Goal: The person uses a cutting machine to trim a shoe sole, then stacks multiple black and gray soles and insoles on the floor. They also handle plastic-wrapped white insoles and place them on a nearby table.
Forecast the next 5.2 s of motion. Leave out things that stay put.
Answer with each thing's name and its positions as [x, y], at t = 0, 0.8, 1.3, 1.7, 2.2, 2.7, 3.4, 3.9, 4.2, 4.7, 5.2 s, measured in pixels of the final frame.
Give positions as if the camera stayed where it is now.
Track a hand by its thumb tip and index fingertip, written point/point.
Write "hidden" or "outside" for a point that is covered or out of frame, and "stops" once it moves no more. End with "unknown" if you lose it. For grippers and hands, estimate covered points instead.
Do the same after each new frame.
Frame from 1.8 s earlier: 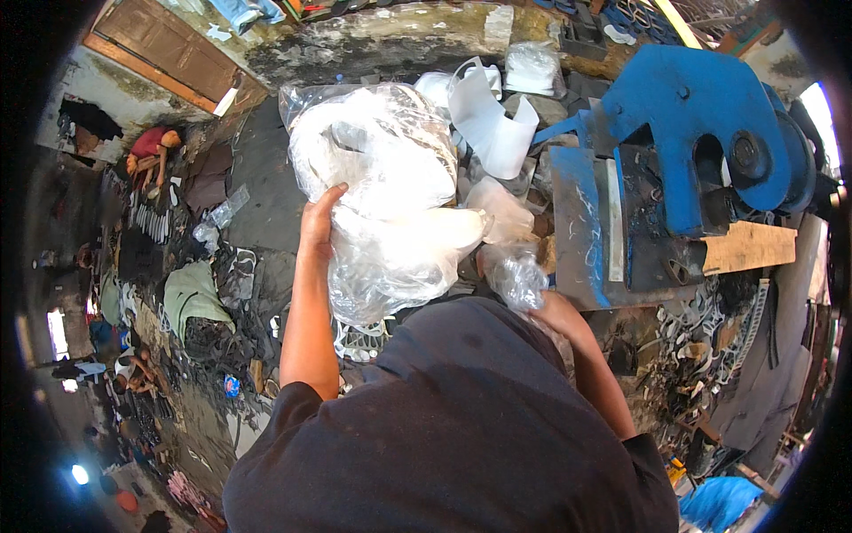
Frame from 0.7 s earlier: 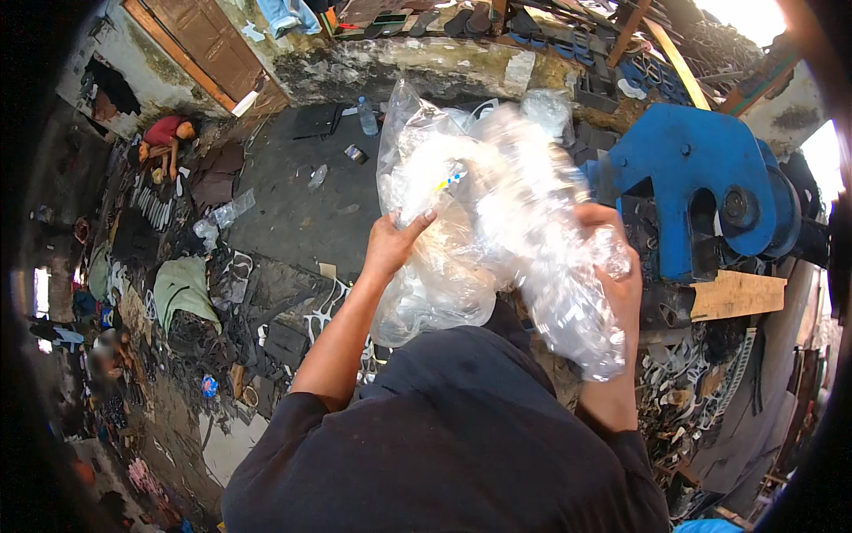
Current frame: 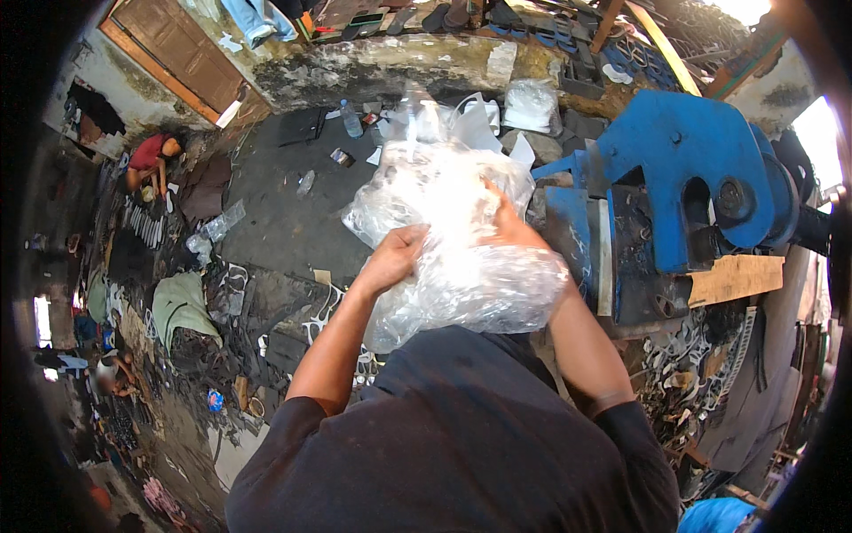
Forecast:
clear plastic bag of white pieces: [419, 184] [468, 197] [461, 190] [478, 188] [458, 191] [465, 194] [443, 176] [388, 180] [419, 164] [401, 164] [499, 131]
cloudy plastic bag of white insoles: [397, 317] [423, 293] [440, 286] [446, 285] [438, 287] [432, 290] [457, 280] [437, 267] [463, 260] [441, 236] [405, 234]
clear plastic bag with rolled rim: [493, 273] [548, 310] [571, 235] [577, 246] [578, 318] [628, 305] [550, 235] stops
black and white shoe sole: hidden hidden [550, 183] [577, 206] hidden hidden hidden hidden hidden hidden hidden
left hand: [429, 228]/[433, 243] [421, 185]/[427, 207] [414, 185]/[454, 201] [449, 193]/[461, 204] [416, 193]/[425, 216] [434, 212]/[437, 216] [481, 230]/[481, 235] [444, 221]/[445, 231] [477, 230]/[475, 235] [435, 205]/[445, 204] [360, 179]/[357, 175]
right hand: [488, 215]/[468, 208] [534, 285]/[515, 277] [569, 266]/[549, 252] [583, 290]/[558, 268] [596, 329]/[602, 300] [671, 291]/[685, 253] [503, 184]/[489, 186] [457, 203]/[446, 193] [476, 172]/[468, 166] [471, 192]/[477, 148] [534, 112]/[558, 116]

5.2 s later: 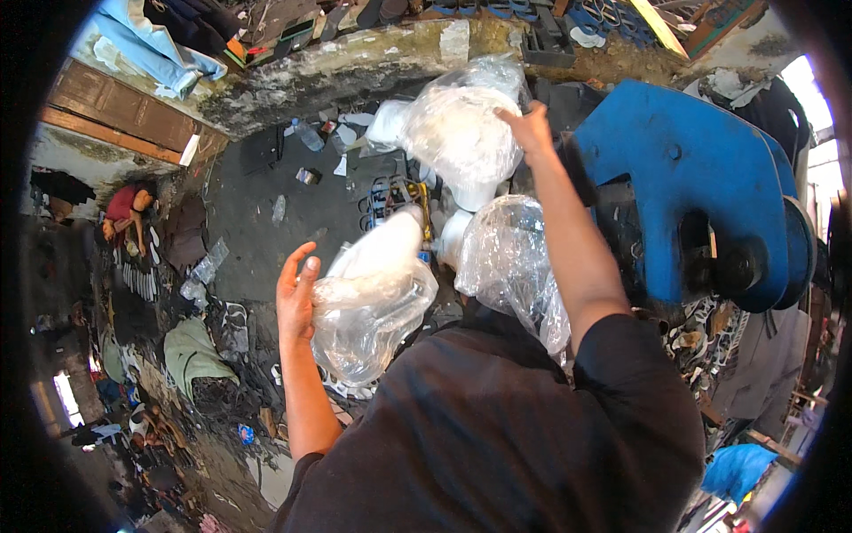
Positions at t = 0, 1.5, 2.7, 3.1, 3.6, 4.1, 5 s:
clear plastic bag of white pieces: [463, 131] [517, 123] stops
cloudy plastic bag of white insoles: [373, 300] [511, 424] [521, 430] [543, 462] [567, 466] [562, 459] [579, 446]
clear plastic bag with rolled rim: [509, 260] [593, 375] [664, 385] [638, 408] [667, 394] [720, 384] [682, 399]
black and white shoe sole: hidden hidden [635, 462] [648, 467] [664, 473] [679, 479] hidden
left hand: [312, 257]/[311, 244] [514, 399]/[524, 381] [518, 394]/[527, 388] [591, 441]/[585, 420] [622, 428]/[604, 414] [601, 428]/[588, 420] [617, 418]/[626, 403]
right hand: [499, 110]/[528, 107] [635, 458]/[632, 445] [686, 443]/[694, 422] [665, 454]/[675, 421] [717, 438]/[709, 434] [783, 435]/[782, 421] [690, 473]/[697, 461]

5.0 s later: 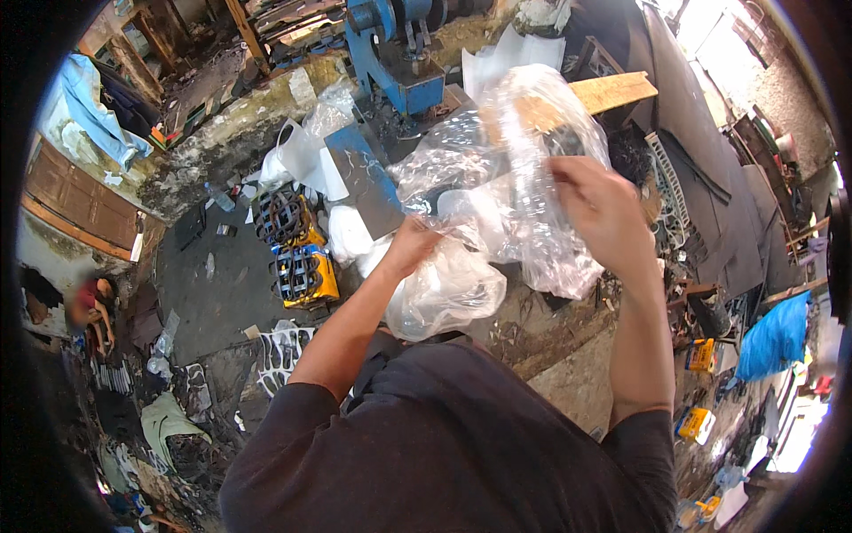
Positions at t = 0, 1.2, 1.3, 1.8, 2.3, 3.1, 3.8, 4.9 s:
cloudy plastic bag of white insoles: [442, 286] [346, 311] [348, 308] [367, 316] [375, 323] [353, 323] [404, 317] [425, 368]
clear plastic bag with rolled rim: [519, 173] [395, 259] [397, 252] [370, 253] [380, 256] [537, 271] [529, 292] [490, 307]
black and white shoe sole: hidden [465, 204] [497, 128] [496, 118] [512, 127] [512, 127] [512, 127] hidden
left hand: [452, 226]/[456, 211] [307, 269]/[315, 267] [305, 272]/[315, 270] [313, 299]/[322, 293] [325, 292]/[331, 289] [326, 299]/[319, 294] [375, 292]/[372, 284] [373, 325]/[359, 320]
right hand: [559, 185]/[554, 169] [511, 191]/[500, 171] [546, 123]/[539, 112] [532, 126]/[527, 125] [475, 159]/[475, 161] [555, 279]/[558, 280] [546, 289]/[561, 291] [426, 349]/[418, 347]

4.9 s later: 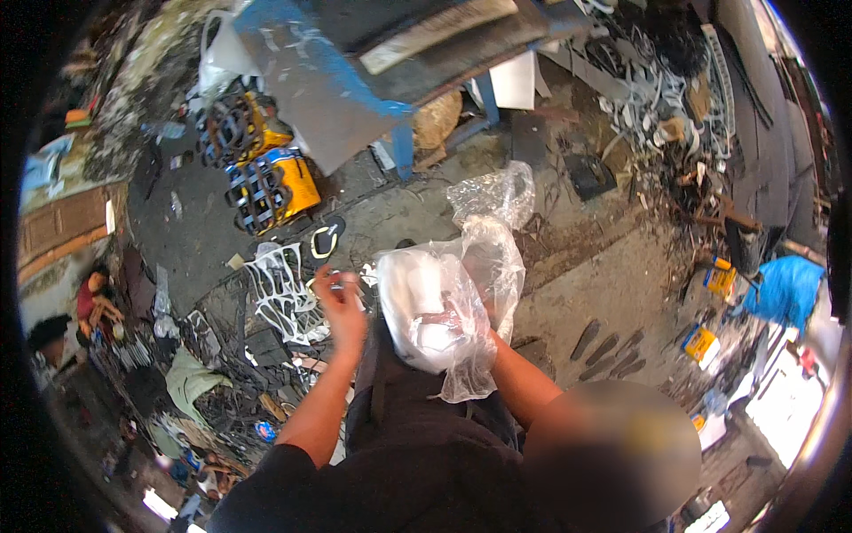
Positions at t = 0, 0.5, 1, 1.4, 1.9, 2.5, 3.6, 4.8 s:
cloudy plastic bag of white insoles: [433, 309] [482, 234] [476, 218] [408, 219] [460, 189] stops
clear plastic bag with rolled rim: [493, 197] [493, 197] [493, 197] [493, 197] [493, 197] [493, 197] [498, 214] [505, 210]
stack of white insoles: hidden hidden [465, 223] [500, 207] [539, 192] [520, 219] [486, 211] [503, 207]
left hand: [354, 277]/[335, 268] [437, 240]/[426, 233] [432, 231]/[418, 222] [366, 217]/[337, 212] [494, 189]/[470, 179] [473, 217]/[463, 209] [498, 179]/[501, 174] [464, 144]/[469, 131]
right hand: [432, 297]/[420, 288] [477, 248]/[468, 239] [470, 232]/[466, 223] [499, 212]/[504, 207] [533, 191]/[539, 187] [519, 218]/[516, 213] [483, 224]/[483, 209] [522, 156]/[521, 145]

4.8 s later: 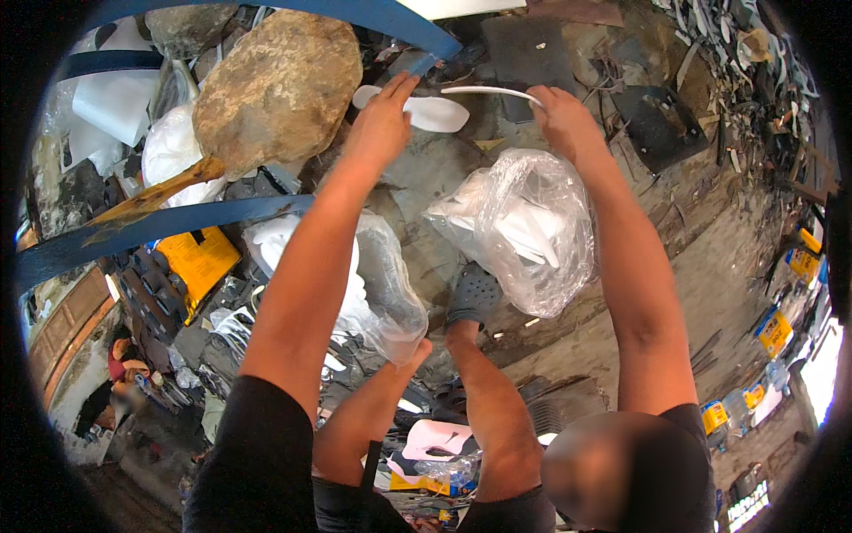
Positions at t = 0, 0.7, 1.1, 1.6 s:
clear plastic bag with rolled rim: [522, 229] [522, 229] [529, 152] [496, 177]
stack of white insoles: [516, 224] [516, 224] [514, 201] [503, 166]
white insole: [419, 111] [559, 171] hidden hidden
white insole: [490, 91] [596, 170] hidden hidden
left hand: [414, 113]/[419, 84] [539, 235]/[533, 230] [516, 83]/[485, 66] [431, 177]/[410, 115]
right hand: [544, 112]/[538, 89] [565, 239]/[570, 202] [559, 170]/[562, 154] [573, 188]/[597, 158]

